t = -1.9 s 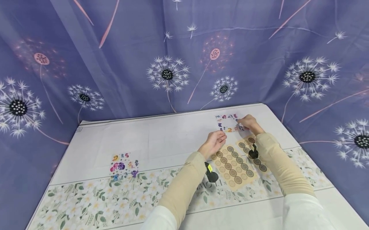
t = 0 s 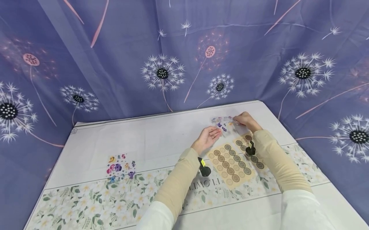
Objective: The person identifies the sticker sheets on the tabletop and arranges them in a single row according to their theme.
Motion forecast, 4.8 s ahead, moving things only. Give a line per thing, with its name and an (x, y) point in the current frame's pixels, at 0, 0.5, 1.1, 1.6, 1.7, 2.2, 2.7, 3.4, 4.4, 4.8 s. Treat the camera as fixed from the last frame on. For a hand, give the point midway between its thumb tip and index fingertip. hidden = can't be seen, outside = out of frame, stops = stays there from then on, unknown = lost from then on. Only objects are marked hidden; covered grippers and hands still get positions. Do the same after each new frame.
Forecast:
clear sheet with a border of colorful pony stickers: (225, 125) (227, 128) (225, 130) (224, 130) (224, 130) (222, 131) (220, 131) (219, 131) (215, 131) (214, 132)
left hand: (220, 128) (221, 130) (219, 131) (217, 132) (217, 132) (214, 131) (212, 132) (210, 132) (206, 133) (205, 133)
right hand: (236, 121) (236, 120) (234, 122) (233, 122) (233, 122) (232, 122) (231, 122) (230, 123) (227, 124) (226, 124)

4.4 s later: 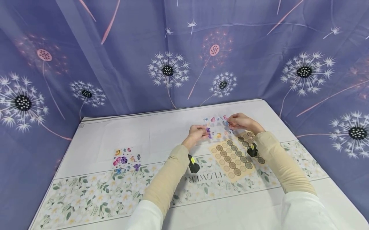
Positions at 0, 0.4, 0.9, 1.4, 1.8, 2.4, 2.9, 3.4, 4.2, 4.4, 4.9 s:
clear sheet with a border of colorful pony stickers: (218, 128) (217, 128) (215, 128) (214, 128) (212, 128) (212, 127) (210, 128) (210, 128) stops
left hand: (209, 129) (208, 129) (206, 129) (205, 129) (203, 129) (203, 129) (201, 130) (201, 130) (200, 131) stops
right hand: (229, 121) (228, 121) (226, 120) (226, 120) (224, 120) (224, 120) (223, 119) stops

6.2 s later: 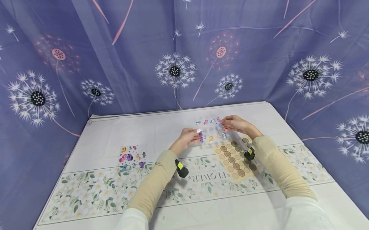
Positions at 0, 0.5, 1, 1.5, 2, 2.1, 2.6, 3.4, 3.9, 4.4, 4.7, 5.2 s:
clear sheet with a border of colorful pony stickers: (210, 130) (208, 131) (207, 132) (206, 132) (204, 133) (204, 133) (203, 135) (199, 137) (196, 138) (195, 138) (194, 139) (192, 140)
left hand: (200, 133) (200, 134) (198, 134) (196, 135) (194, 135) (194, 136) (194, 137) (190, 139) (187, 140) (185, 140) stops
right hand: (223, 122) (222, 123) (221, 123) (219, 124) (217, 126) (217, 126) (216, 128) (214, 131) (211, 133) (209, 134) (207, 134) (205, 135)

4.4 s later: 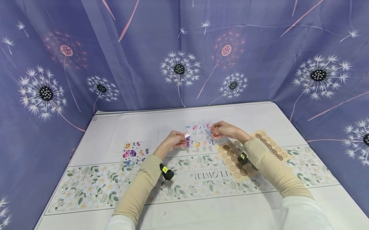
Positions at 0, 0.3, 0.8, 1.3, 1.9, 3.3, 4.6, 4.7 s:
clear sheet with a border of colorful pony stickers: (198, 137) (197, 137) (195, 138) (193, 138) (190, 139) (183, 144) (174, 148) (174, 148)
left hand: (188, 138) (187, 138) (186, 139) (182, 140) (179, 142) (172, 146) (164, 149) (163, 149)
right hand: (212, 132) (211, 132) (208, 134) (206, 135) (204, 136) (197, 141) (189, 144) (189, 144)

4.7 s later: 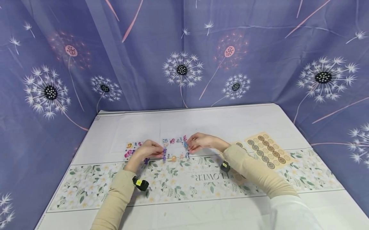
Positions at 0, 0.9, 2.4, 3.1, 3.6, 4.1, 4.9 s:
clear sheet with a border of colorful pony stickers: (175, 149) (172, 150) (169, 153) stops
left hand: (165, 149) (161, 149) (159, 150) (168, 146) (181, 144) (193, 148) (206, 155)
right hand: (190, 145) (188, 146) (185, 147) (192, 139) (201, 131) (205, 130) (213, 131)

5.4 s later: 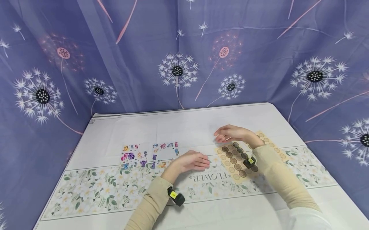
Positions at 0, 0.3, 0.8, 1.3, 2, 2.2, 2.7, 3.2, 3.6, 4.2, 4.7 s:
left hand: (209, 158) (211, 159) (216, 159) (218, 158) (220, 156) (219, 156) (217, 156) (218, 156) (215, 159) stops
right hand: (219, 134) (225, 134) (232, 136) (238, 139) (242, 141) (242, 141) (242, 142) (239, 142) (241, 143) (239, 145) (238, 145)

